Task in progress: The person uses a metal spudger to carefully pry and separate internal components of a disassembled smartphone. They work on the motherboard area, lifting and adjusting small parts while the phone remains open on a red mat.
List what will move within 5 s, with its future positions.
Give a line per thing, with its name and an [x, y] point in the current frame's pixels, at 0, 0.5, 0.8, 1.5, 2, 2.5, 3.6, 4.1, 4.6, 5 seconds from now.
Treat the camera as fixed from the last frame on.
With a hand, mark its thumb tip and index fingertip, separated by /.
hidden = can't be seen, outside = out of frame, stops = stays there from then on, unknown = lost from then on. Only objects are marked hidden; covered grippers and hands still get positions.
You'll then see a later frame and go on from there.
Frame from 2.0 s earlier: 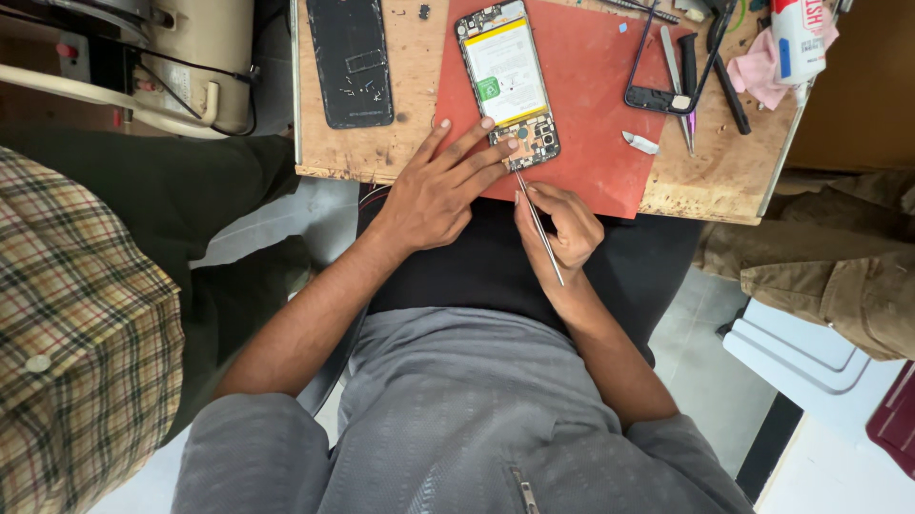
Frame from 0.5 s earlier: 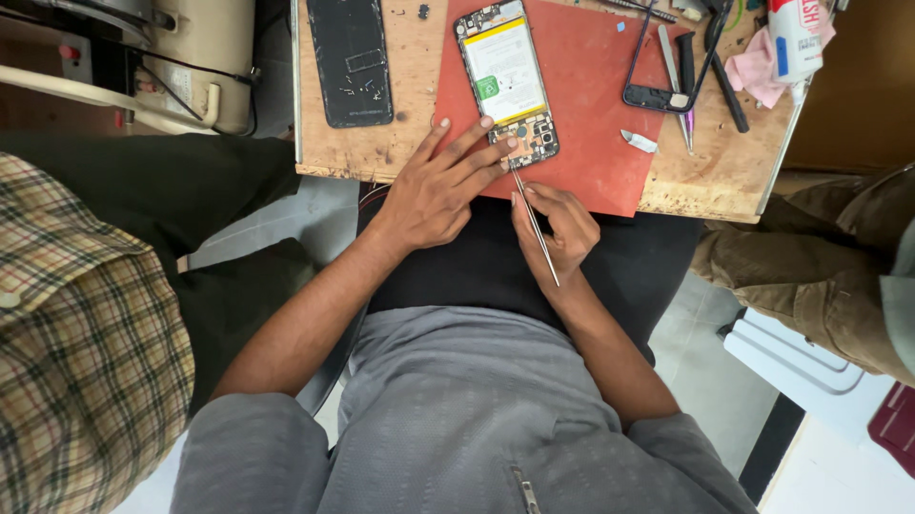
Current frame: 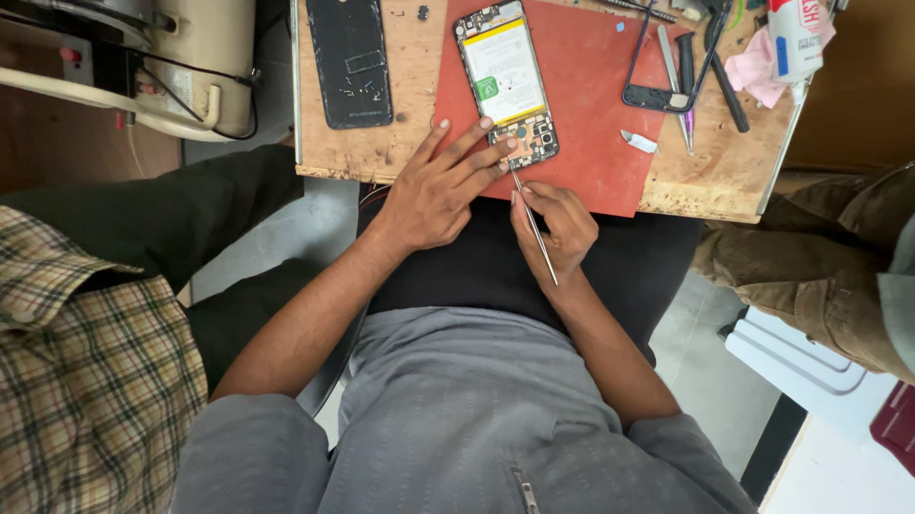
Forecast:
metal tweezers used as a spudger: [535, 228] [536, 228] [536, 228] [539, 228] [537, 228] [540, 228] [668, 201] [670, 211] [645, 260] [638, 282]
left hand: [465, 201]/[503, 160] [464, 201]/[502, 163] [464, 198]/[504, 161] [463, 198]/[502, 162] [463, 200]/[502, 164] [462, 199]/[505, 163] [477, 193]/[507, 163] [551, 213]/[557, 175] [580, 246]/[575, 235] [578, 267]/[570, 253]
right hand: [516, 191]/[528, 193] [518, 191]/[527, 192] [516, 191]/[526, 192] [520, 191]/[527, 191] [519, 191]/[530, 189] [522, 190]/[530, 195] [616, 179]/[630, 167] [610, 200]/[622, 186] [592, 248]/[599, 236] [597, 272]/[601, 267]

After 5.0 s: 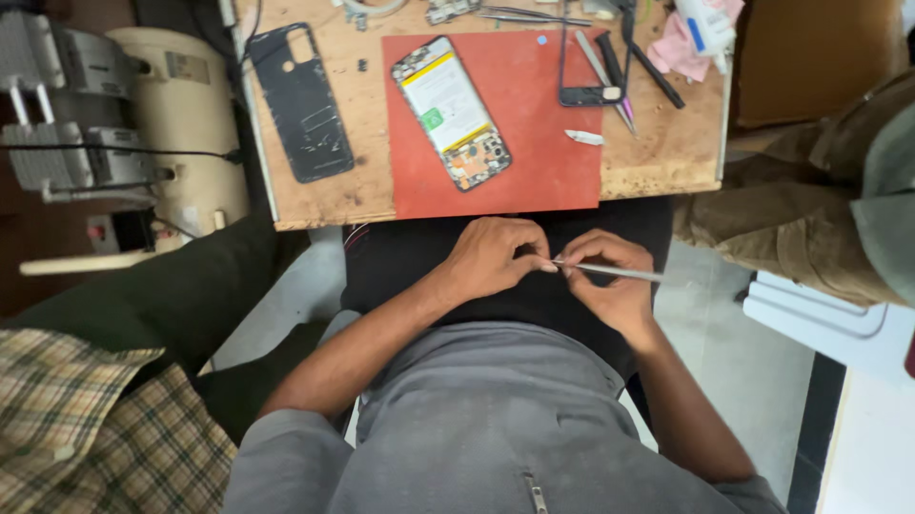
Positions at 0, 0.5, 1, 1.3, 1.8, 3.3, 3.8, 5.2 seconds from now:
metal tweezers used as a spudger: [608, 270] [701, 234] [703, 241] [714, 243] [782, 223] [793, 207] [527, 219] [517, 221]
left hand: [547, 267]/[536, 256] [528, 242]/[546, 200] [526, 241]/[546, 200] [526, 241]/[546, 199] [524, 243]/[544, 201] [525, 250]/[543, 215] [448, 204]/[450, 175] [444, 198]/[452, 178]
right hand: [569, 268]/[569, 263] [675, 210]/[677, 201] [670, 206]/[677, 198] [673, 209]/[684, 209] [727, 192]/[734, 189] [742, 163]/[754, 158] [499, 196]/[504, 187] [492, 199]/[498, 199]

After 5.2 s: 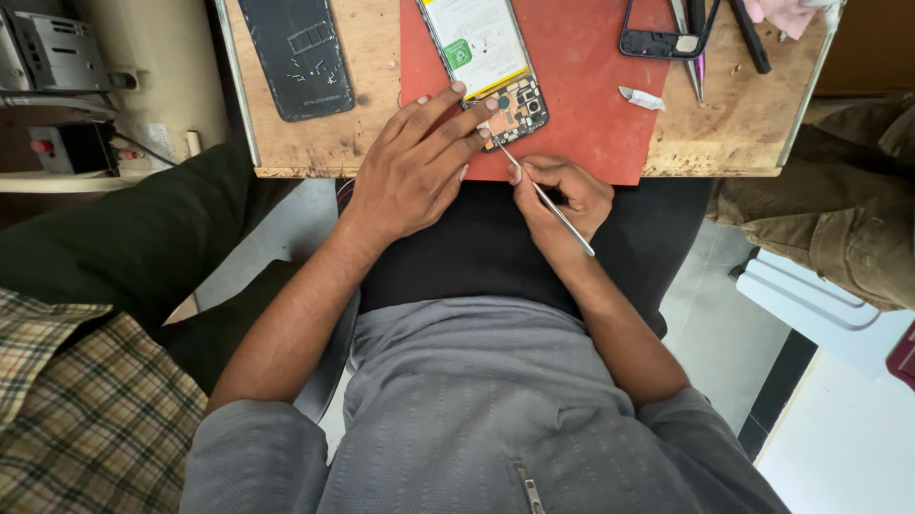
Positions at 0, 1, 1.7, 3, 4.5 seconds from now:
metal tweezers used as a spudger: [545, 197] [533, 207] [542, 197] [575, 193] [580, 185]
left hand: [464, 162]/[475, 139] [462, 163]/[476, 139] [463, 163]/[476, 138] [471, 165]/[504, 126] [471, 163]/[508, 124]
right hand: [518, 168]/[525, 169] [510, 173]/[522, 175] [517, 170]/[520, 169] [552, 161]/[562, 150] [553, 154]/[559, 145]

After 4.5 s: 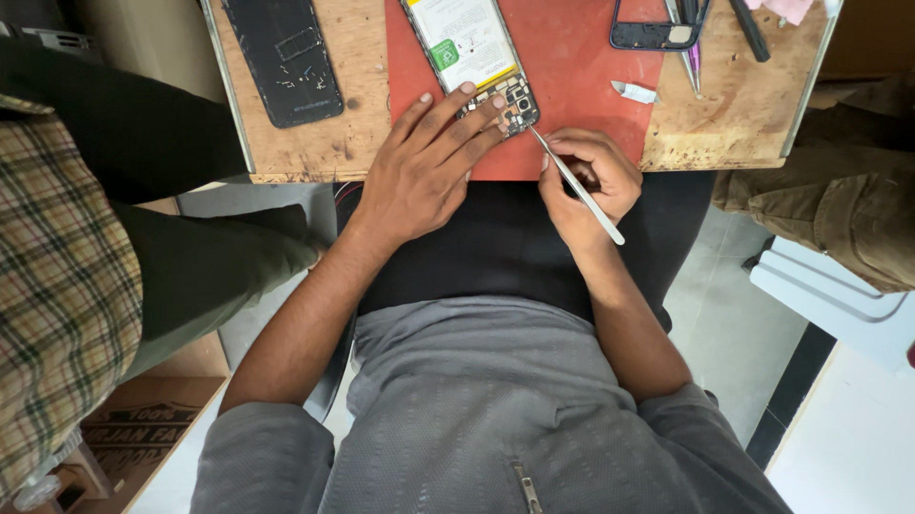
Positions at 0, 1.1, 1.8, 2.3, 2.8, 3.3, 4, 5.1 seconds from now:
opened smartphone with exposed battery: [467, 50] [471, 127] stops
metal tweezers used as a spudger: [576, 184] [607, 179] [607, 169] [599, 163] [596, 164] [592, 163] [568, 168] [616, 131]
left hand: [465, 164]/[500, 124] [533, 167]/[513, 84] [516, 166]/[529, 121] [519, 167]/[541, 104] stops
right hand: [548, 153]/[554, 144] [584, 140]/[595, 135] [583, 134]/[593, 130] [569, 128]/[582, 116] [570, 125]/[579, 120] [565, 125]/[575, 114] [556, 130]/[568, 117] [566, 103]/[577, 102]

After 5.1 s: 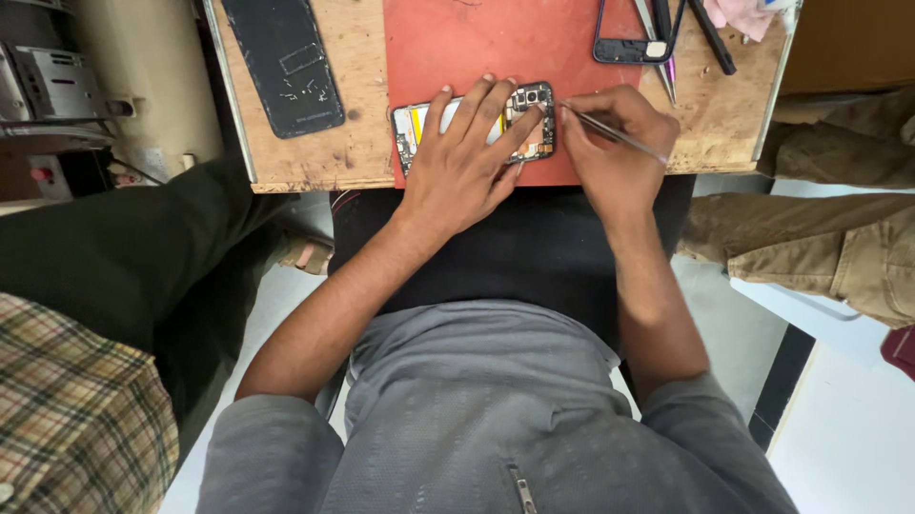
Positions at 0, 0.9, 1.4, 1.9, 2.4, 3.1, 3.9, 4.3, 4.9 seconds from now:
metal tweezers used as a spudger: [612, 133] [598, 158] [578, 164] [580, 168] [579, 169] [588, 166] [601, 164] [599, 163] [604, 149]
left hand: [517, 166]/[538, 106] [517, 168]/[537, 105] [517, 167]/[536, 106] [517, 168]/[537, 107] [517, 167]/[536, 109] [515, 169]/[534, 109] [515, 169]/[534, 109] [513, 172]/[536, 106] [497, 175]/[480, 104]
right hand: [564, 107]/[575, 106] [566, 122]/[579, 121] [557, 128]/[572, 126] [556, 130]/[569, 127] [556, 130]/[569, 127] [562, 128]/[568, 128] [566, 124]/[574, 127] [574, 124]/[585, 121] [571, 111]/[582, 97]

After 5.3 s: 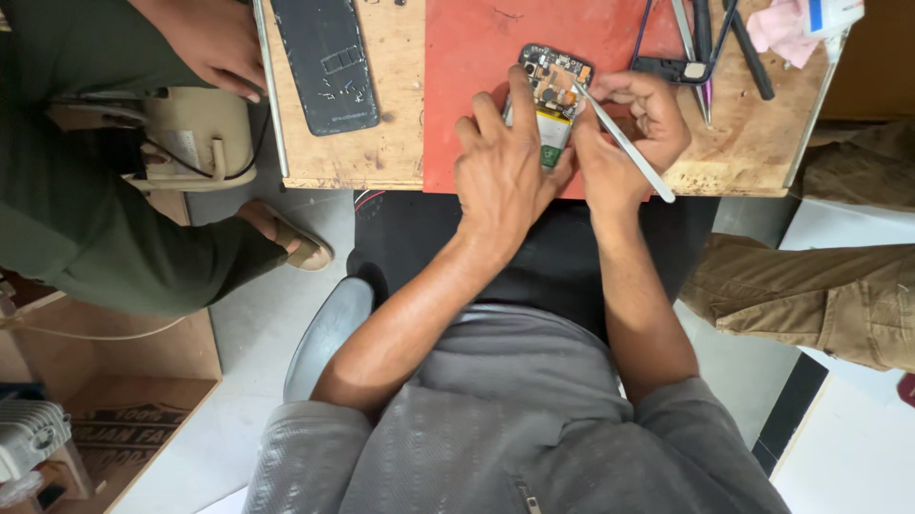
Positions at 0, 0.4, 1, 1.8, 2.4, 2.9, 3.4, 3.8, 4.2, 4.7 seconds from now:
metal tweezers used as a spudger: [623, 140] [595, 126] [590, 125] [588, 106] [584, 120] [555, 133] [554, 132] [598, 82] [597, 134] [559, 130]
left hand: [563, 161]/[510, 71] [534, 161]/[521, 77] [532, 157]/[522, 79] [526, 157]/[519, 78] [525, 158]/[517, 77] [524, 157]/[517, 78] [523, 156]/[514, 77] [522, 157]/[514, 79] [528, 179]/[507, 81] [517, 217]/[511, 92]
right hand: [585, 97]/[605, 79] [561, 85]/[578, 78] [559, 83]/[574, 77] [548, 71]/[559, 67] [548, 79]/[558, 59] [546, 117]/[550, 92] [541, 100]/[544, 83] [560, 67]/[562, 56] [570, 101]/[572, 83] [545, 98]/[556, 85]

